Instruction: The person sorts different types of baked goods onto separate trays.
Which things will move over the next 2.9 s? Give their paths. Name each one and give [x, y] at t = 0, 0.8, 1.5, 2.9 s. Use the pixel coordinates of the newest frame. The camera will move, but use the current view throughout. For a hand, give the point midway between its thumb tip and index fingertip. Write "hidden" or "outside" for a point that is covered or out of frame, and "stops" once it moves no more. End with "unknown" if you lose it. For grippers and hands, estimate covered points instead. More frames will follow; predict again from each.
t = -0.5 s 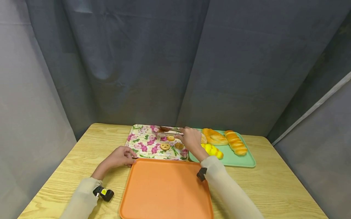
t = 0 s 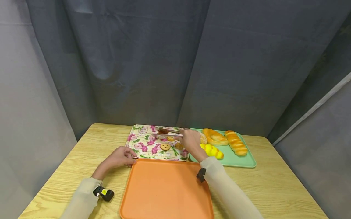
metal tongs: [174, 134] [174, 135] [191, 146] [231, 173]
right hand: [182, 136] [183, 135] [202, 144] [243, 169]

